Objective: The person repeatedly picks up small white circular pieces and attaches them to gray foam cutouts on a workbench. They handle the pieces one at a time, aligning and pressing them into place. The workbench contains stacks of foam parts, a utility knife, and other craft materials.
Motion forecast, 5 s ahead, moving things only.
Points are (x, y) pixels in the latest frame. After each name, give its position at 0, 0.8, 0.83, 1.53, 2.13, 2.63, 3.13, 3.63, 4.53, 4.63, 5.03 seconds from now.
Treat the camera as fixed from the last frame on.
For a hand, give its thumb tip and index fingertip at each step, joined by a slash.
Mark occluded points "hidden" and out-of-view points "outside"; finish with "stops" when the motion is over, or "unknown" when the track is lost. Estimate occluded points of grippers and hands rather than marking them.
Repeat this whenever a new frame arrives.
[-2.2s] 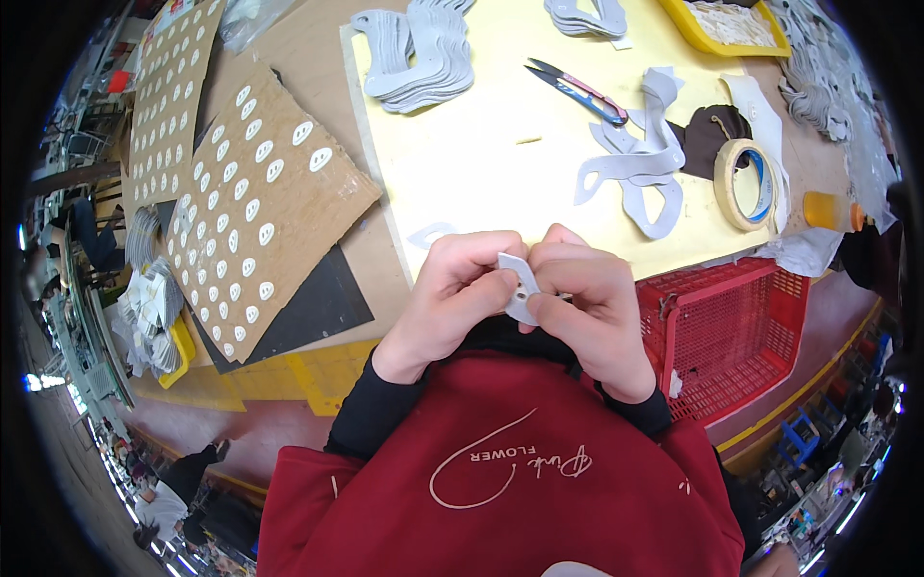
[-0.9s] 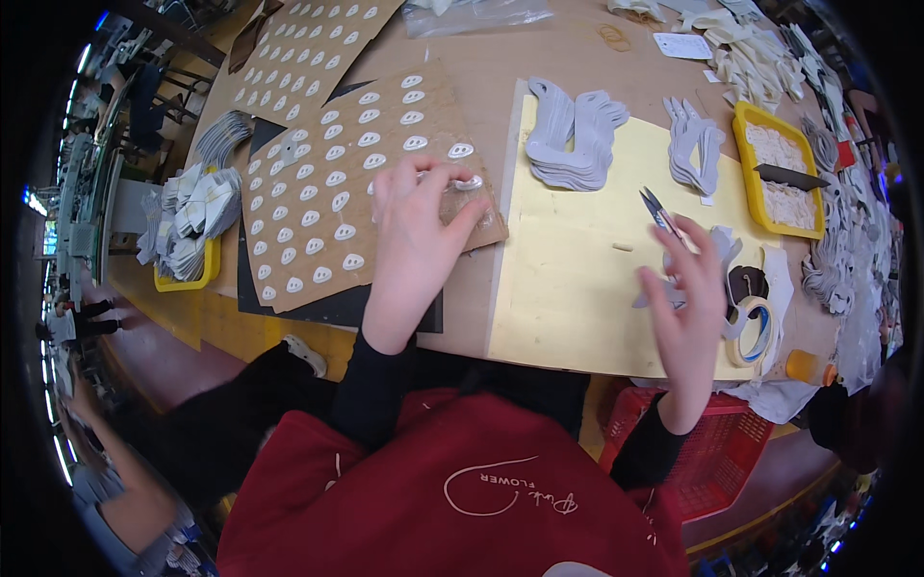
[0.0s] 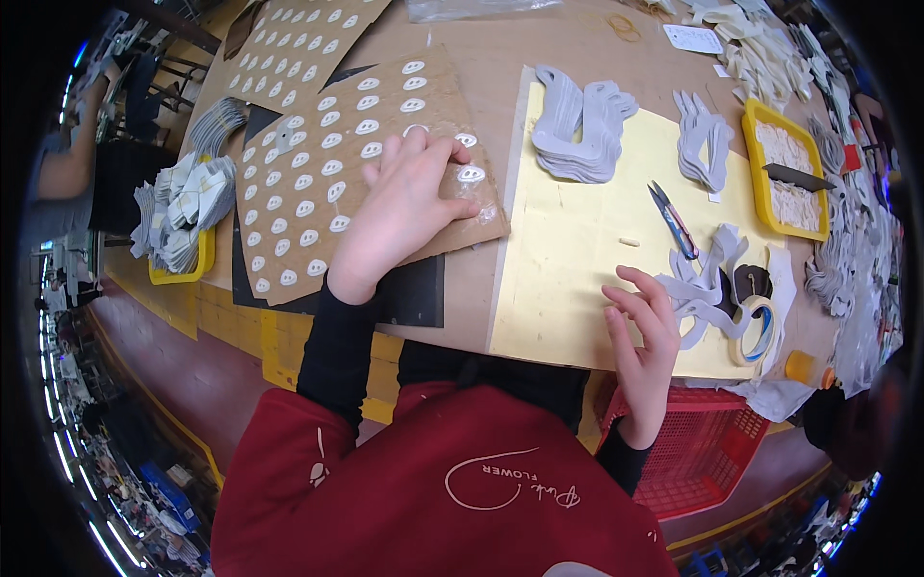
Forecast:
small white oval piece: (471, 175) (471, 175) (471, 175) (471, 175) (472, 174) (470, 178) (672, 236) (763, 277) (794, 247) (799, 233) (791, 228)
small white oval piece: hidden hidden hidden hidden hidden hidden hidden (458, 180) (443, 193) stops
left hand: (472, 208)/(458, 163) (474, 214)/(461, 169) (474, 213)/(461, 168) (463, 210)/(451, 171) (440, 201)/(441, 162) (448, 204)/(446, 167) (446, 211)/(448, 168) (450, 212)/(454, 172) (450, 208)/(437, 197) (447, 207)/(435, 198) (440, 201)/(425, 196)
right hand: (609, 312)/(609, 290) (497, 180)/(494, 162) (496, 177)/(493, 160) (487, 174)/(486, 164) (469, 185)/(479, 175) (466, 190)/(475, 175) (635, 241)/(643, 225) (763, 277)/(765, 270) (795, 244)/(795, 241) (800, 236)/(796, 229) (792, 233)/(790, 220)

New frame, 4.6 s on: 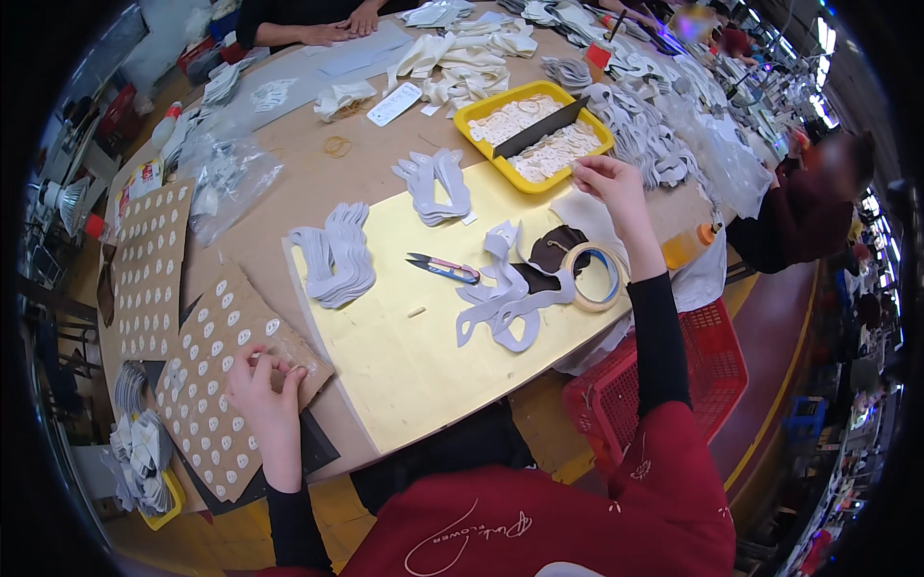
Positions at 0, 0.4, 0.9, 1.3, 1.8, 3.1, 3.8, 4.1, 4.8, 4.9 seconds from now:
small white oval piece: (573, 167) (563, 171) (557, 176) (561, 185) (499, 211) (192, 287) (194, 271) stops
small white oval piece: (284, 369) (283, 367) (282, 364) (280, 362) (405, 398) hidden hidden hidden hidden hidden
left hand: (295, 372)/(282, 371) (288, 371)/(276, 374) (289, 376)/(280, 377) (279, 371)/(270, 375) (414, 399)/(404, 395) (455, 400)/(456, 385) (465, 402)/(463, 385) (467, 400)/(465, 386) (460, 407)/(459, 393) (462, 408)/(461, 394)
right hand: (578, 168)/(574, 165) (570, 172)/(563, 164) (566, 181)/(559, 168) (570, 186)/(561, 174) (507, 212)/(501, 202) (195, 277)/(189, 279) (190, 265)/(193, 255) stops

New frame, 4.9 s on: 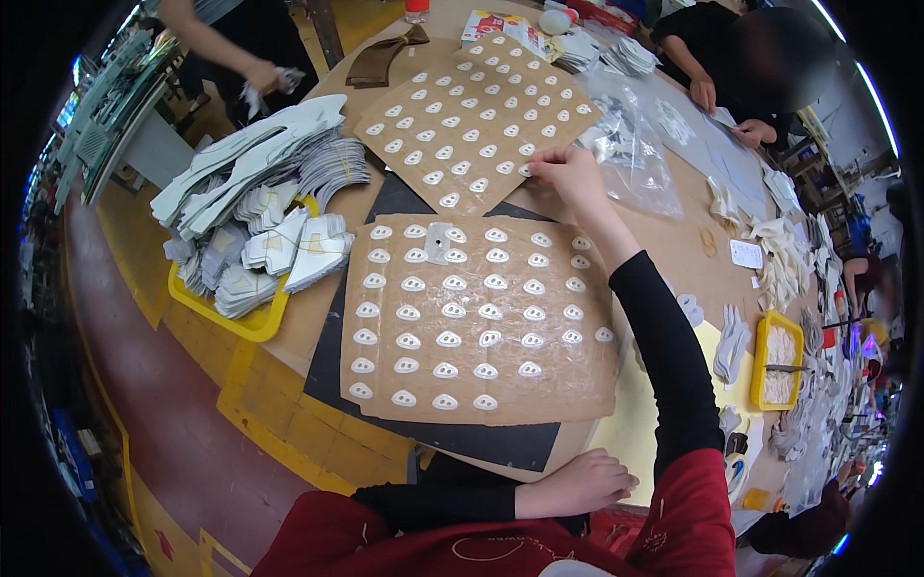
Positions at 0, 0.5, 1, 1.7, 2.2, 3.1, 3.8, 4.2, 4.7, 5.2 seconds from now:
small cream stick: (673, 417) (673, 417) (673, 417) (673, 417) (673, 417) (673, 417) (664, 424) (631, 431) stops
left hand: (623, 495)/(631, 485) (622, 494)/(630, 485) (621, 492)/(627, 483) (625, 444)/(628, 433) (626, 441)/(628, 422) (589, 443)/(613, 435) (589, 450)/(620, 439) (592, 450)/(620, 437) (595, 450)/(620, 437) (602, 453)/(621, 439)
right hand: (532, 165)/(531, 165) (526, 166)/(538, 157) (517, 163)/(539, 152) (709, 408)/(710, 397) (654, 453)/(657, 441) (667, 422)/(672, 417) (658, 431)/(665, 426) (633, 437)/(637, 430) stops

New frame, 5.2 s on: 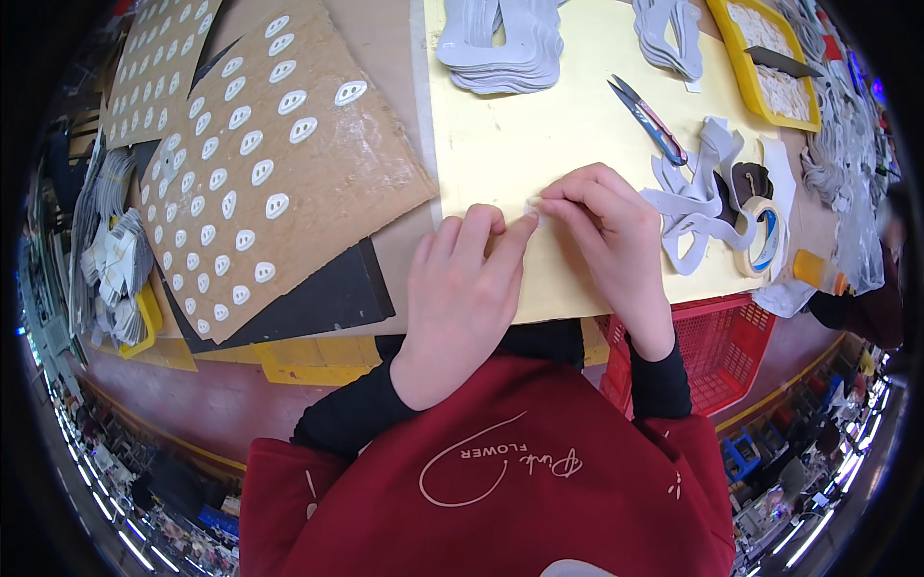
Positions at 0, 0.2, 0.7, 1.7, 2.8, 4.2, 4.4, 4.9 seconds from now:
small cream stick: (536, 201) (538, 198) (589, 172) (628, 157) stops
gray foam cutout: hidden hidden hidden (504, 38) (507, 16) (557, 279) stops
left hand: (506, 252)/(526, 220) (515, 254)/(528, 219) (519, 257)/(530, 220) (515, 230)/(513, 220) (402, 261)/(398, 236) (514, 232)/(503, 230) (514, 234)/(504, 235) (515, 235)/(502, 239)
right hand: (549, 205)/(555, 198) (543, 197)/(556, 190) (602, 170)/(603, 161) (644, 160)/(645, 145) outside (556, 240)/(558, 229) stops

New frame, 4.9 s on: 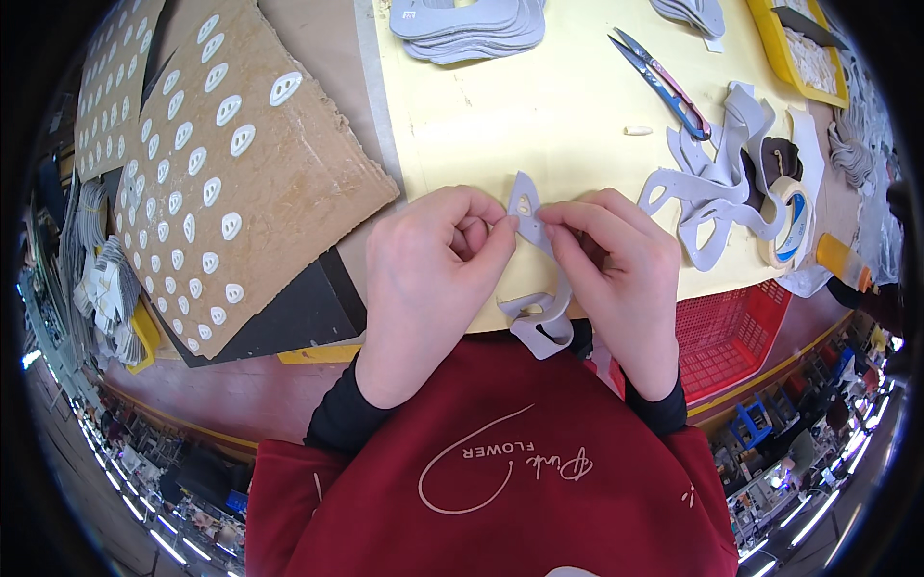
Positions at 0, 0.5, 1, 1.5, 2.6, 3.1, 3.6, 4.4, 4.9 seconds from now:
gray foam cutout: (557, 271) (559, 270) (555, 280) (547, 294) (540, 303) (536, 295) (532, 295) (535, 294) (554, 260)
left hand: (503, 227)/(489, 232) (503, 225)/(491, 230) (502, 225)/(490, 231) (502, 226)/(490, 232) (496, 221)/(486, 224) (497, 215)/(482, 219) (494, 200)/(484, 203) (494, 189)/(485, 189) (494, 212)/(481, 203)
right hand: (554, 229)/(552, 219) (553, 228)/(551, 218) (552, 227)/(549, 215) (542, 221)/(553, 219) (533, 221)/(551, 213) (534, 212)/(545, 218) (531, 212)/(549, 208) (532, 212)/(544, 218) (542, 214)/(548, 208)

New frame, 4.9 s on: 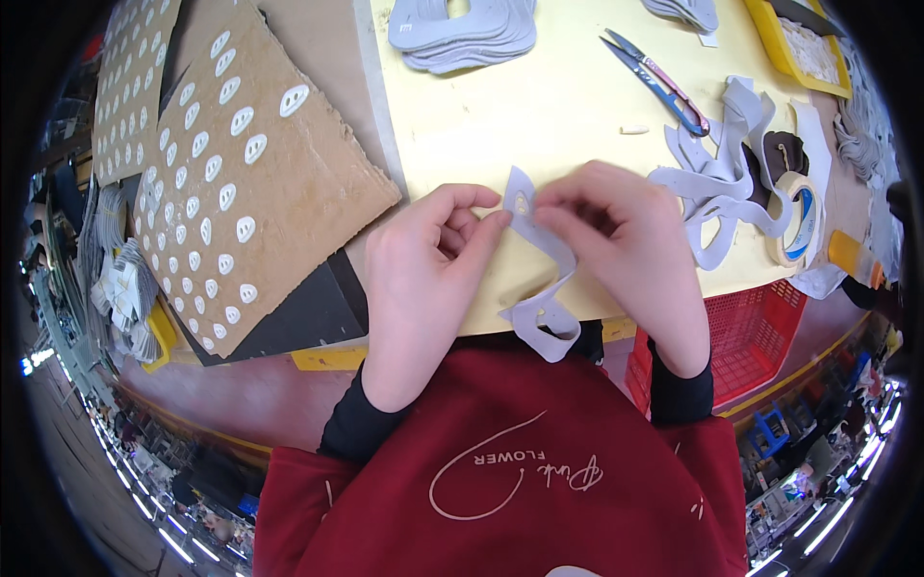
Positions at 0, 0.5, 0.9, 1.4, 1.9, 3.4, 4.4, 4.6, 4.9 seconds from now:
left hand: (498, 215)/(486, 207) (507, 223)/(503, 207) (512, 236)/(516, 217) (512, 231)/(513, 215) (509, 231)/(516, 214) (507, 225)/(513, 206) (507, 220)/(506, 200) stops
right hand: (543, 216)/(550, 210) (545, 204)/(548, 198) (549, 198)/(547, 179) (548, 191)/(554, 184) (543, 181)/(542, 174) (553, 189)/(557, 164) (545, 191)/(548, 186) (546, 191)/(555, 183) (542, 190)/(561, 184)

